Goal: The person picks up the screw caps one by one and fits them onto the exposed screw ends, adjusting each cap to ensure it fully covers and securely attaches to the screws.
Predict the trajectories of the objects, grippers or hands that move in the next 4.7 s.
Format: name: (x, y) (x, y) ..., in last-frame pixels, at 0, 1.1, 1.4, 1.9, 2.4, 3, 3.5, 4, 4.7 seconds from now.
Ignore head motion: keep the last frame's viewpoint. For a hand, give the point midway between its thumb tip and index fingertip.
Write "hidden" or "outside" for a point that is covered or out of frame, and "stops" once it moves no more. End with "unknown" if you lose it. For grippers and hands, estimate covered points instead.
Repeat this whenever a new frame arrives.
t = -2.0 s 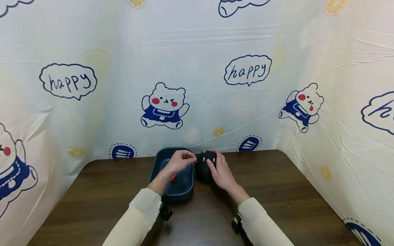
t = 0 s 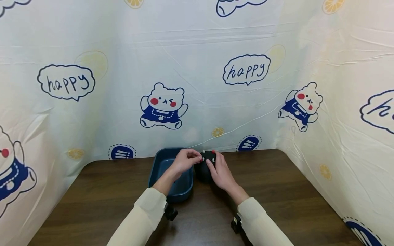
red screw cap: (201, 161) (204, 159) (205, 158) (206, 157) (208, 155) (211, 155) (213, 156) stops
left hand: (196, 158) (199, 155) (200, 155) (201, 154) (203, 154) (206, 155) (208, 155) (209, 156) (209, 158)

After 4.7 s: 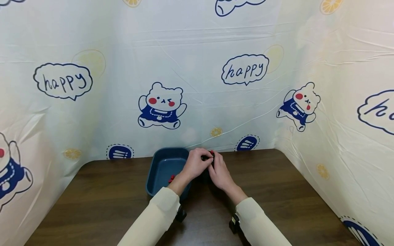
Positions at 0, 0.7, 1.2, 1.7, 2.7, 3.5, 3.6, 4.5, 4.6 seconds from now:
left hand: (207, 158) (206, 158) (205, 158) (199, 157) (181, 158) (171, 165) (170, 167) (167, 173) (167, 174)

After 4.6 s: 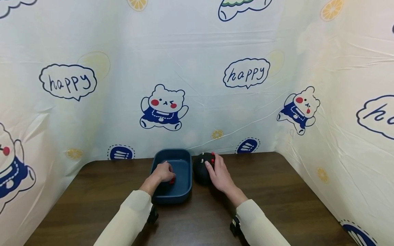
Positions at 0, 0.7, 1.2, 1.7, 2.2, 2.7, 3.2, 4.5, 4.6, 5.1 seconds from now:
red screw cap: (174, 180) (173, 179) (174, 178) (177, 175) (178, 171) (179, 168) (180, 165) (186, 159) (187, 159) (191, 158)
left hand: (168, 175) (168, 177) (169, 175) (171, 172) (171, 169) (172, 167) (175, 164) (182, 158) (183, 158) (186, 157)

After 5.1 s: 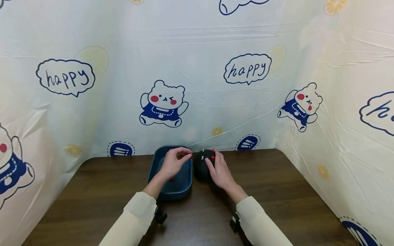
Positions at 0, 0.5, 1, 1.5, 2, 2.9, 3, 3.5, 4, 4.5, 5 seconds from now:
red screw cap: (191, 155) (195, 155) (197, 155) (200, 154) (202, 155) stops
left hand: (186, 154) (190, 154) (192, 153) (195, 153) (196, 153) (197, 154) (197, 155) (197, 155) stops

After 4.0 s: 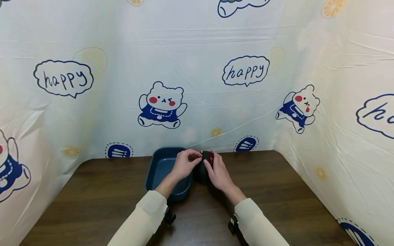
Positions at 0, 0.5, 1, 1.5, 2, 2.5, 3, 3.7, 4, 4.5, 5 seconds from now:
left hand: (196, 157) (196, 159) (194, 159) (189, 161) (181, 167) (174, 174) (169, 178) (167, 180) stops

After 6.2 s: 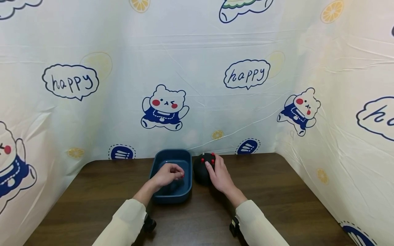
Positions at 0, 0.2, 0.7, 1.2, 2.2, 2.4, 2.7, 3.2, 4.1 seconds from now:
red screw cap: (182, 176) (183, 173) (185, 168) (187, 162) (191, 154) (192, 153) (194, 152) (196, 150) (198, 150)
left hand: (177, 174) (178, 171) (180, 168) (181, 160) (186, 152) (187, 151) (189, 150) (190, 148) (192, 148)

